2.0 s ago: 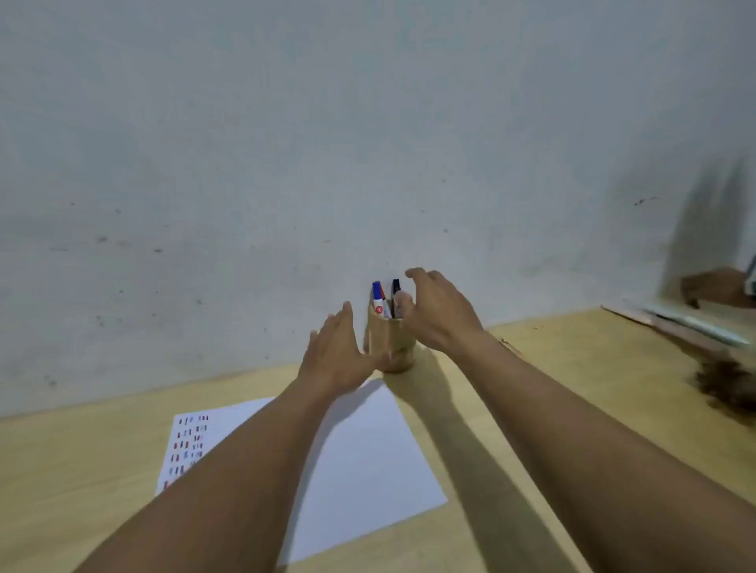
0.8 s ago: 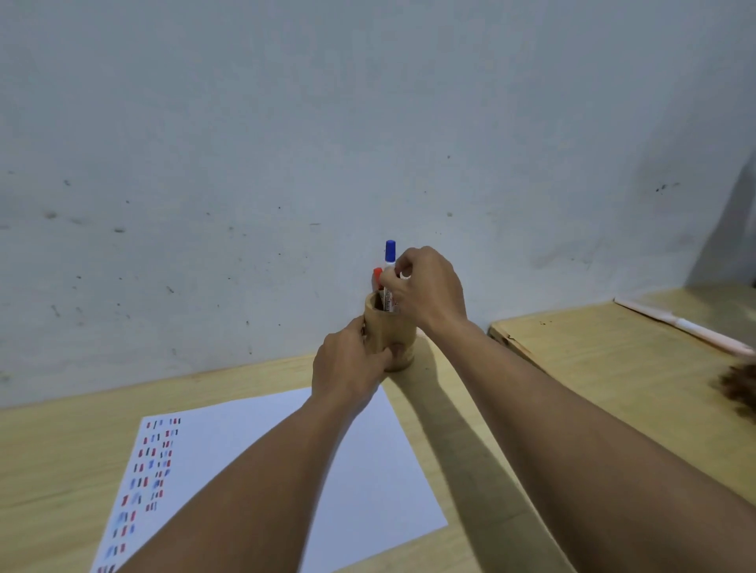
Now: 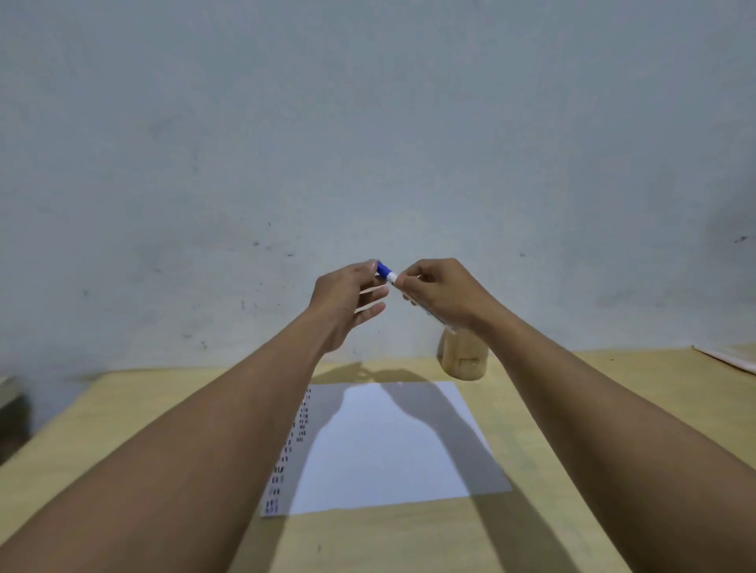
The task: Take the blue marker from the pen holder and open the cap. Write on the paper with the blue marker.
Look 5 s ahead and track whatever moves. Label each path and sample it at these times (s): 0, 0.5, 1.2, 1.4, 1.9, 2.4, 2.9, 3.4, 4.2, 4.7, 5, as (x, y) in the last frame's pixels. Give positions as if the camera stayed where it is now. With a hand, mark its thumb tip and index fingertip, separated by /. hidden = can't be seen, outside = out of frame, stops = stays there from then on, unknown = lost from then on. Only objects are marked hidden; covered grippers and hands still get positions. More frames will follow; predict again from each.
blue marker: (404, 287) (374, 271) (370, 310) (361, 321) (347, 347) (338, 374) (324, 404) (325, 406) (351, 370) (360, 346) (375, 317)
blue marker cap: (383, 271) (324, 263) (303, 312) (282, 343) (268, 373) (254, 401) (254, 401) (254, 401) (273, 372) (286, 354) (317, 325)
left hand: (372, 269)/(381, 270) (316, 265)/(323, 262) (300, 301)/(305, 320) (279, 337)/(269, 337) (251, 398)/(259, 389) (248, 421)/(243, 402) (255, 444)/(258, 415) (257, 445)/(258, 416) (260, 404)/(273, 387) (280, 350)/(285, 341) (309, 320)/(312, 317)
right hand: (396, 274)/(403, 292) (406, 232)/(362, 264) (344, 303)/(340, 307) (334, 318)/(331, 318) (318, 351)/(315, 351) (308, 389)/(308, 395) (300, 421)/(307, 436) (300, 422)/(309, 441) (322, 375)/(319, 390) (340, 347)/(336, 357) (359, 314)/(353, 323)

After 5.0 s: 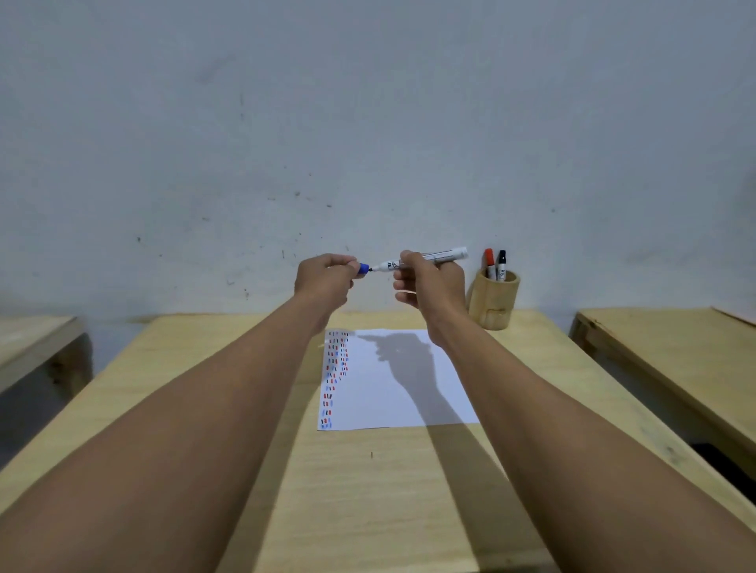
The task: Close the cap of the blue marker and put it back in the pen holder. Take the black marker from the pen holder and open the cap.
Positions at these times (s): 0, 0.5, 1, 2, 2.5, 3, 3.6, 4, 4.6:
blue marker: (419, 260) (423, 254) (418, 268) (518, 235) (495, 262) (487, 270) stops
blue marker cap: (363, 268) (379, 255) (391, 242) (529, 200) (496, 243) (484, 257) stops
black marker: (502, 271) (502, 271) (502, 271) (502, 271) (502, 271) (503, 272) (521, 247) (509, 244) (449, 239)
black marker cap: (502, 256) (502, 256) (502, 256) (502, 256) (502, 256) (503, 256) (526, 218) (502, 208) (410, 213)
left hand: (355, 263)/(359, 261) (373, 249)/(376, 250) (385, 234)/(388, 229) (498, 297)/(467, 265) (506, 303)/(485, 286) (510, 303)/(487, 285) (497, 297)/(474, 275) (468, 227)/(466, 217) (404, 204)/(409, 205)
right hand: (405, 257)/(399, 265) (421, 245)/(416, 252) (423, 273)/(419, 272) (516, 238)/(517, 232) (497, 274)/(497, 280) (511, 268)/(511, 270) (523, 228)/(525, 234) (505, 219)/(501, 223) (452, 233)/(455, 234)

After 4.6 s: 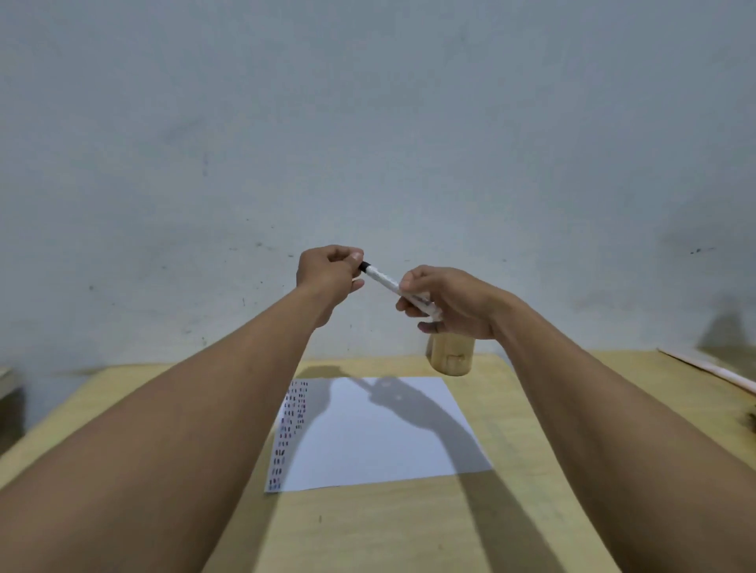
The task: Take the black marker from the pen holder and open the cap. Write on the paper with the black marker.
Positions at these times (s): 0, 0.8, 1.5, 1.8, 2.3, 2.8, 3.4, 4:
black marker: (399, 291) (383, 278) (349, 335) (349, 347) (330, 394) (328, 395) (341, 386) (347, 377)
black marker cap: (363, 266) (321, 279) (289, 336) (276, 359) (255, 397) (255, 397) (255, 397) (258, 404)
left hand: (356, 258)/(362, 259) (320, 271)/(320, 286) (249, 397)/(261, 392) (254, 391)/(250, 368) (255, 431)/(265, 416) (260, 435)/(268, 416) (244, 423)/(250, 422) (250, 399)/(259, 396)
right hand: (399, 286)/(402, 288) (354, 278)/(352, 275) (322, 341)/(321, 345) (318, 360)/(316, 363) (304, 409)/(310, 425) (302, 411)/(312, 426) (309, 395)/(316, 403) (327, 380)/(325, 389)

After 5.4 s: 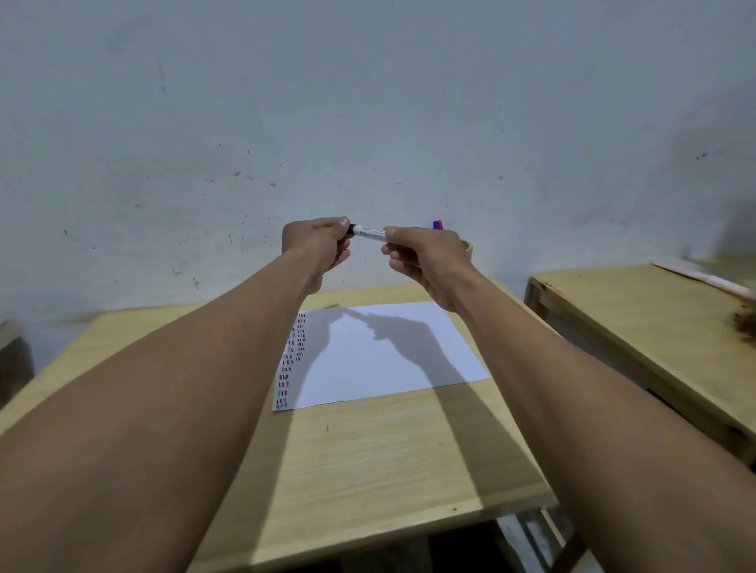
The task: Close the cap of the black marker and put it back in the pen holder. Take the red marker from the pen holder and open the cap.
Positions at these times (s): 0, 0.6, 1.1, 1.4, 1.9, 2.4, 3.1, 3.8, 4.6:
black marker: (385, 235) (432, 215) (465, 209) (458, 230) (455, 235) stops
black marker cap: (350, 229) (416, 180) (473, 178) (459, 214) hidden hidden hidden (451, 226) (451, 226)
red marker: hidden hidden (446, 240) (446, 240) (446, 240) (450, 229) (435, 221) (387, 190) (349, 250)
red marker cap: (441, 225) (441, 225) (441, 225) (441, 225) (442, 228) (449, 211) (412, 190) (342, 186) (262, 287)
left hand: (345, 225)/(349, 227) (375, 233)/(382, 219) (458, 274)/(420, 247) (467, 274)/(439, 255) (458, 275)/(436, 254) (461, 273)/(437, 254) (395, 198)/(403, 190) (329, 183)/(337, 183) (264, 284)/(259, 283)
right hand: (390, 233)/(386, 239) (430, 220)/(430, 219) (468, 204)/(468, 201) (455, 238)/(462, 247) (448, 244)/(440, 241) (450, 223)/(451, 225) (422, 201)/(419, 207) (370, 181)/(371, 186) (322, 260)/(316, 254)

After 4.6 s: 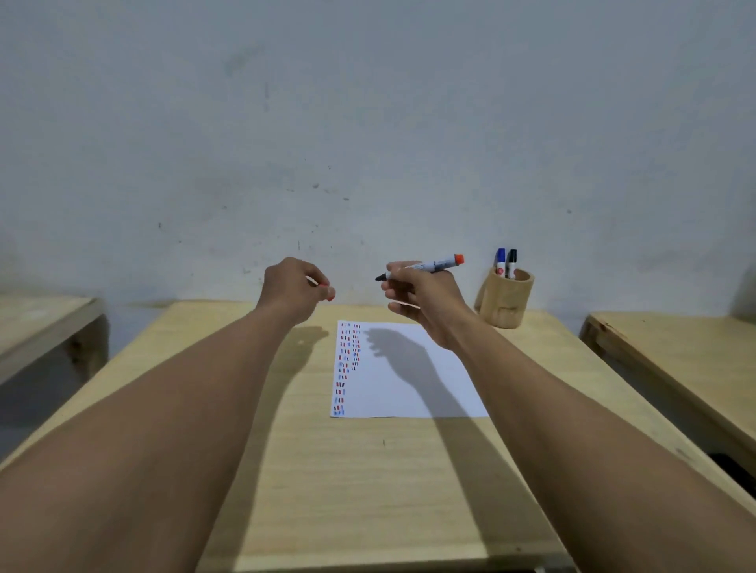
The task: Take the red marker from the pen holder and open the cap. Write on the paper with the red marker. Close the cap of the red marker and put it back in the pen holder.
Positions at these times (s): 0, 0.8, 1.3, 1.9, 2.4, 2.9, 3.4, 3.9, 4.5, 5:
red marker: (421, 269) (392, 313) (388, 331) (385, 333) (401, 322) (409, 303) (441, 268) (459, 253) (447, 269) (491, 255)
red marker cap: (328, 295) (321, 333) (321, 333) (321, 333) (321, 333) (322, 315) (380, 276) (410, 258) (418, 248) (471, 223)
left hand: (332, 292)/(327, 291) (321, 336)/(310, 308) (316, 361)/(314, 352) (317, 362)/(314, 348) (303, 340)/(299, 325) (320, 320)/(325, 315) (376, 263)/(377, 267) (409, 246)/(410, 253) (415, 240)/(419, 241) (452, 222)/(446, 211)
right hand: (392, 276)/(386, 270) (365, 328)/(365, 335) (366, 347)/(375, 359) (361, 352)/(372, 361) (371, 332)/(377, 338) (388, 305)/(389, 313) (429, 262)/(424, 268) (449, 247)/(448, 252) (454, 272)/(448, 265) (495, 260)/(491, 259)

